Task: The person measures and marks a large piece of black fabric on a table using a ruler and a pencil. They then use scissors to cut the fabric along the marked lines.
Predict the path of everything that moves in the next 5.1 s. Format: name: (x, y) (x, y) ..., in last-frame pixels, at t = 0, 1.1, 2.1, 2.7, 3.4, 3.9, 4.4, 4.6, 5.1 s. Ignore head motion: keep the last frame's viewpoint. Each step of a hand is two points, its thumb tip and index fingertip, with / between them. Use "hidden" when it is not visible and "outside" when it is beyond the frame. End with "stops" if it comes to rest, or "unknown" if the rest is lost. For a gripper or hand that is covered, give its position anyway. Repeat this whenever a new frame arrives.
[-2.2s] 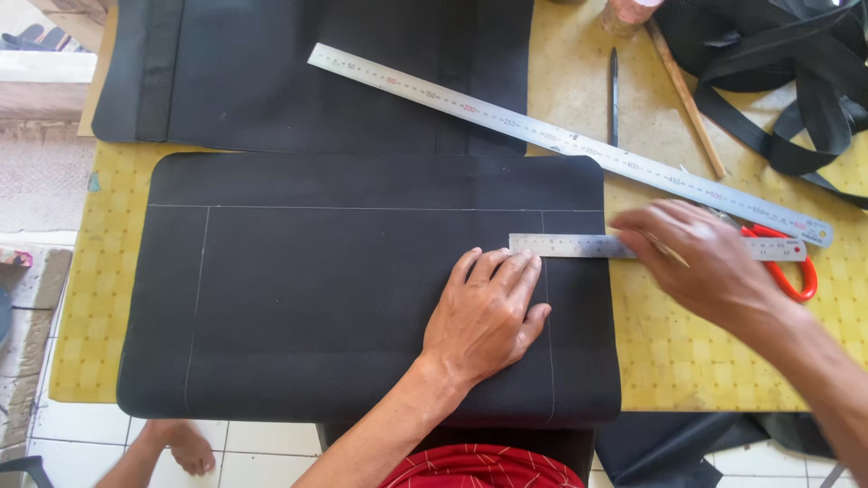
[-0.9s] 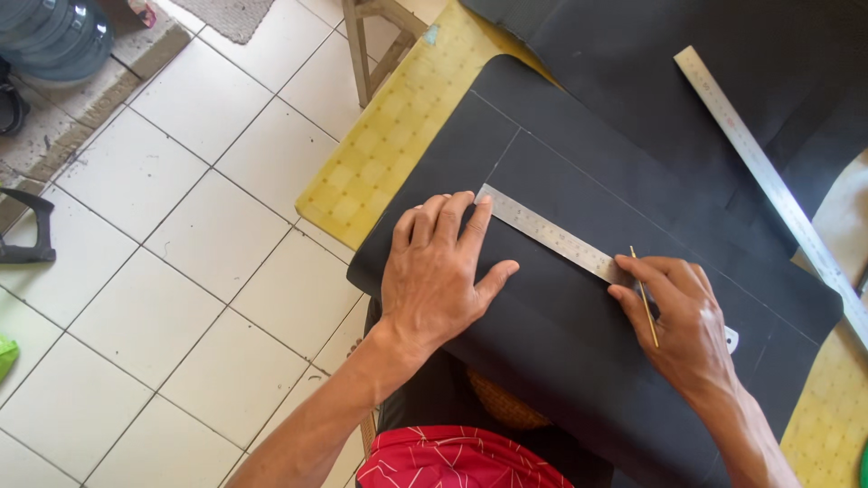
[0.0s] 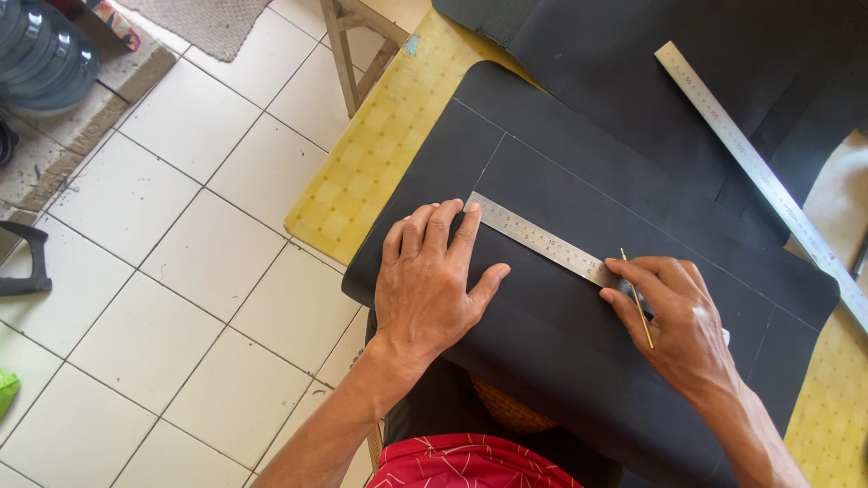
short steel ruler: (597, 271) (601, 268) (598, 267) (575, 266) outside outside outside (867, 358) (816, 310)
thin gold marking pen: (637, 298) (565, 204) (642, 268) (675, 331) outside (859, 484) (850, 480) (844, 474) (820, 436)
black fabric panel with marked lines: (586, 278) (586, 278) (586, 278) (586, 278) (570, 274) (574, 275) (558, 255) (538, 220) (520, 225)
left hand: (504, 265)/(473, 208) (505, 263)/(479, 211) (503, 263)/(477, 208) (500, 259)/(474, 194) (671, 228)/(677, 168) (680, 233)/(687, 179) (652, 163)/(665, 128) (606, 116)/(619, 65) (565, 122)/(619, 52)
right hand: (608, 296)/(610, 263) (534, 187)/(518, 209) (621, 247)/(612, 237) (645, 334)/(653, 314) outside outside outside (863, 450)/outside (808, 410)/(823, 387)

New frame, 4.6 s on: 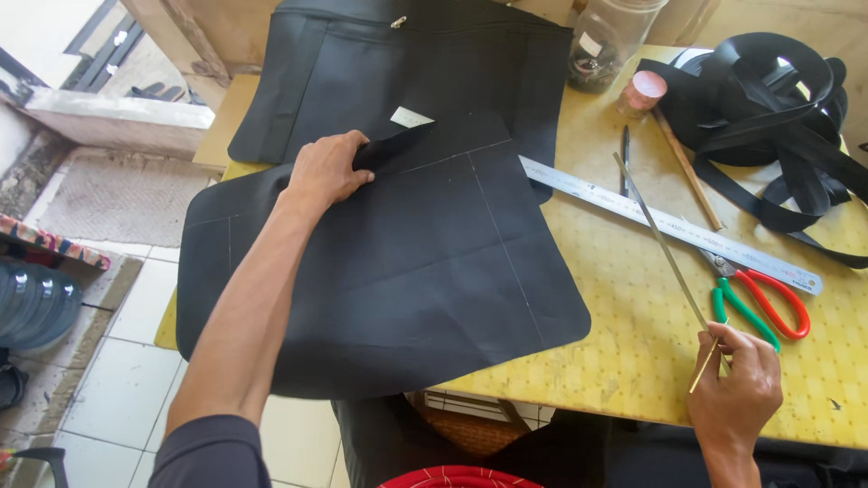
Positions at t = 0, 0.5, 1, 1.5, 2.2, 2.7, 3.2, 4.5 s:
short steel ruler: (667, 255) (564, 240) (458, 278) (460, 285) (453, 284) (503, 357) (537, 373) (602, 323)
thin gold marking pen: (705, 362) (615, 335) (502, 372) (517, 426) (510, 426) (598, 438) (612, 425) (664, 318)
black fabric panel with marked lines: (387, 264) (368, 274) (355, 279) stops
left hand: (370, 176)/(363, 141) (344, 192)/(348, 136) (434, 232)/(424, 204) (433, 230)/(423, 202) (429, 229)/(421, 202) (484, 345)/(441, 293) (510, 415)/(471, 343) (534, 411)/(501, 356)
right hand: (709, 333)/(713, 327) (593, 319)/(605, 295) (500, 371)/(508, 343) (496, 403)/(498, 398) (483, 403)/(487, 402) (561, 438)/(582, 399) (596, 416)/(591, 388) (655, 331)/(628, 304)

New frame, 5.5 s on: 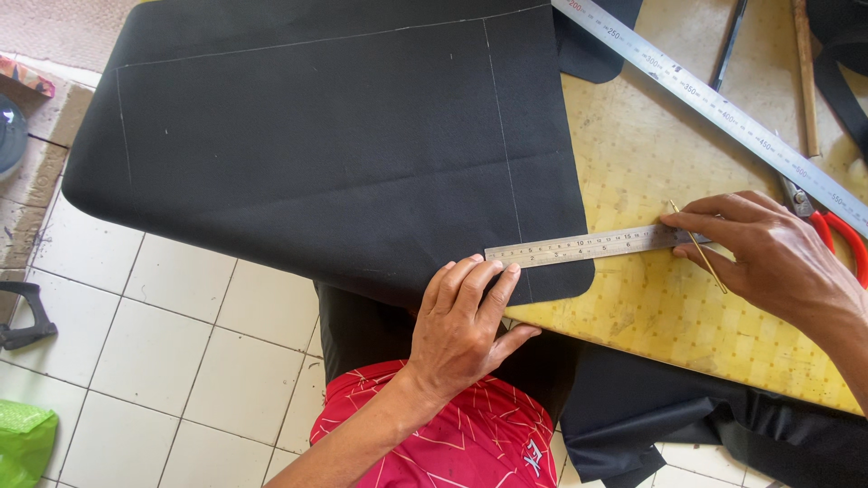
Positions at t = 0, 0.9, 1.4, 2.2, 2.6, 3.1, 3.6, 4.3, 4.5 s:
short steel ruler: (633, 240) (636, 241) (638, 241) (630, 240) (629, 239) (633, 242) (611, 251) (465, 178) (463, 183)
thin gold marking pen: (698, 248) (699, 248) (575, 246) (517, 236) (511, 241) (552, 243) (746, 239) (524, 257) (519, 329)
left hand: (542, 329)/(513, 268) (542, 329)/(514, 268) (543, 327)/(516, 270) (539, 322)/(519, 273) (538, 322)/(518, 273) (543, 326)/(516, 272) (517, 333)/(502, 272) (462, 113)/(448, 60) (467, 123)/(439, 58)
right hand: (682, 257)/(661, 216) (679, 256)/(664, 217) (547, 247)/(518, 246) (493, 247)/(496, 262) (489, 250)/(503, 265) (534, 244)/(509, 235) (711, 250)/(707, 247) (490, 264)/(513, 206) (486, 330)/(502, 280)

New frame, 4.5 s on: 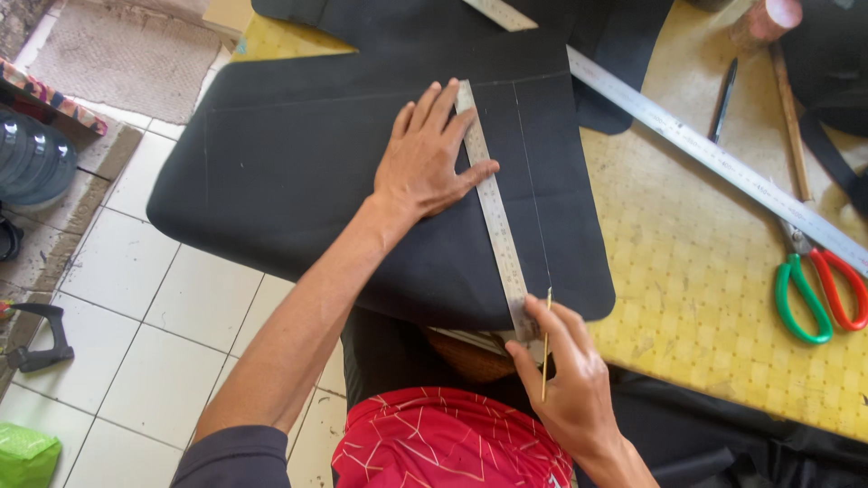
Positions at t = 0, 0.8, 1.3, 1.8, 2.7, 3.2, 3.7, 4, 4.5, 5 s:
thin gold marking pen: (545, 344) (530, 375) (529, 369) (532, 372) (532, 371) (532, 371) (578, 281) (545, 84) (516, 82) (515, 108)
left hand: (497, 164)/(473, 111) (497, 162)/(477, 111) (489, 160)/(478, 111) (499, 186)/(479, 112) (498, 188)/(479, 112) (498, 218)/(482, 113) (497, 219)/(481, 108) (504, 217)/(479, 114) (504, 219)/(478, 113) (500, 224)/(480, 116)
right hand: (514, 346)/(529, 300) (508, 346)/(505, 340) (508, 345)/(505, 339) (509, 345)/(506, 342) (510, 344)/(507, 341) (510, 346)/(507, 342) (563, 267)/(554, 231) (536, 71)/(516, 77) (503, 67)/(492, 76) (498, 97)/(485, 119)

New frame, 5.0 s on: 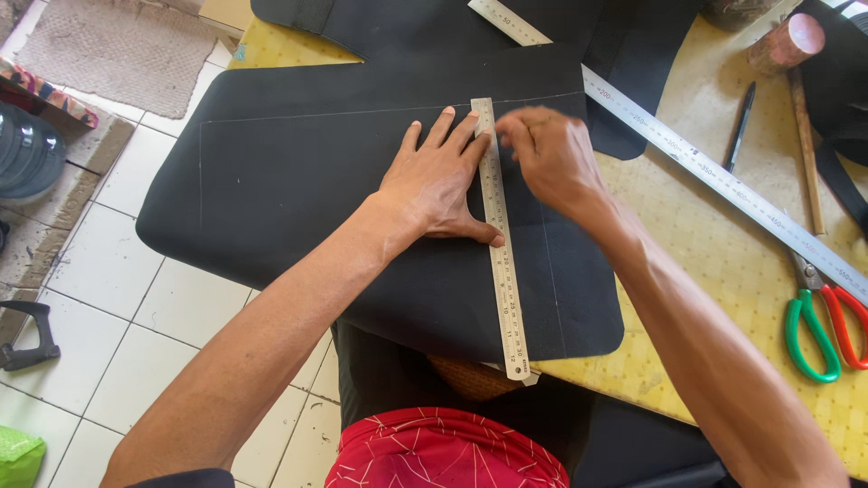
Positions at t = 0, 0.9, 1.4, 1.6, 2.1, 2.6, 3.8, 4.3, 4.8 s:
short steel ruler: (499, 237) (499, 229) (480, 280) (477, 316) (638, 205) (586, 187) hidden hidden (742, 162)
thin gold marking pen: (526, 129) (569, 352) (522, 416) (510, 419) (658, 306) (624, 293) hidden hidden (783, 303)
black fabric panel with marked lines: (387, 206) (387, 206) (387, 206) (387, 206) (387, 206) (388, 211) (482, 209) (560, 288) (584, 202)
left hand: (506, 248)/(489, 134) (504, 248)/(493, 130) (489, 294)/(475, 168) (473, 319)/(452, 207) (170, 283)/(173, 265) (203, 256)/(182, 233) (244, 240)/(231, 209) (357, 322)/(371, 304) (381, 216)/(365, 177)
right hand: (509, 117)/(495, 138) (548, 344)/(533, 343) (516, 411)/(489, 406) (490, 414)/(474, 412) (627, 291)/(608, 299) (594, 281)/(608, 279) unknown

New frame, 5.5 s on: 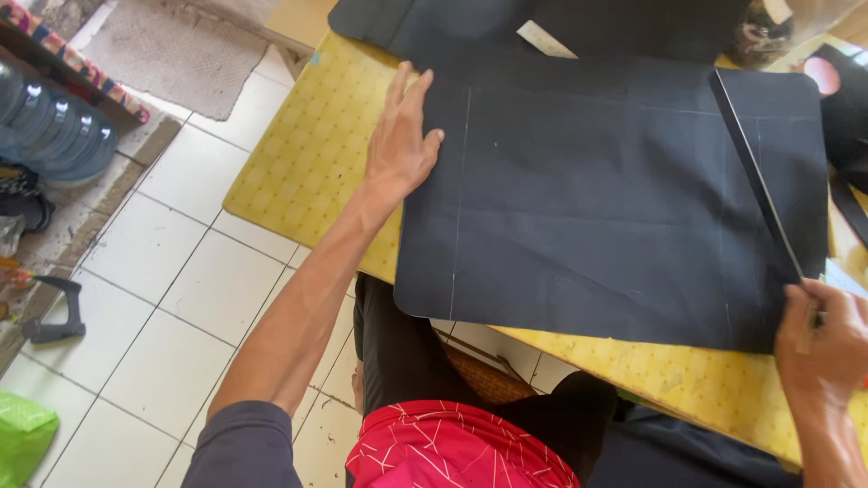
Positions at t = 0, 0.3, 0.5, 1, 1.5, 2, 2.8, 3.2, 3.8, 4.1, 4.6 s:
short steel ruler: (765, 192) (693, 251) (621, 289) (588, 321) (590, 321) (588, 321) (580, 317) (580, 319) (576, 317) (576, 316) (579, 310)
thin gold marking pen: (818, 317) (783, 329) (758, 337) (706, 344) (705, 342) (704, 342) (709, 323) (553, 298) (529, 296) (529, 294) (544, 287)
black fabric panel with marked lines: (610, 206) (591, 207) stops
left hand: (440, 135)/(436, 81) (425, 268)/(422, 247) (445, 329)/(434, 302) (452, 340)/(448, 309) (458, 335)/(456, 307) (447, 322)/(455, 307) (447, 320)/(456, 307) (454, 334)/(460, 310) (455, 334)/(460, 308) (456, 335)/(462, 310) (460, 328)/(463, 305)
right hand: (800, 292)/(805, 290) (785, 322)/(783, 308) (705, 342)/(712, 312) (682, 346)/(680, 318) (677, 349)/(678, 323) (676, 349)/(676, 321) (681, 327)/(683, 298) (537, 288)/(514, 288) (505, 284)/(493, 296) (504, 283)/(492, 295) (524, 280)/(506, 286)

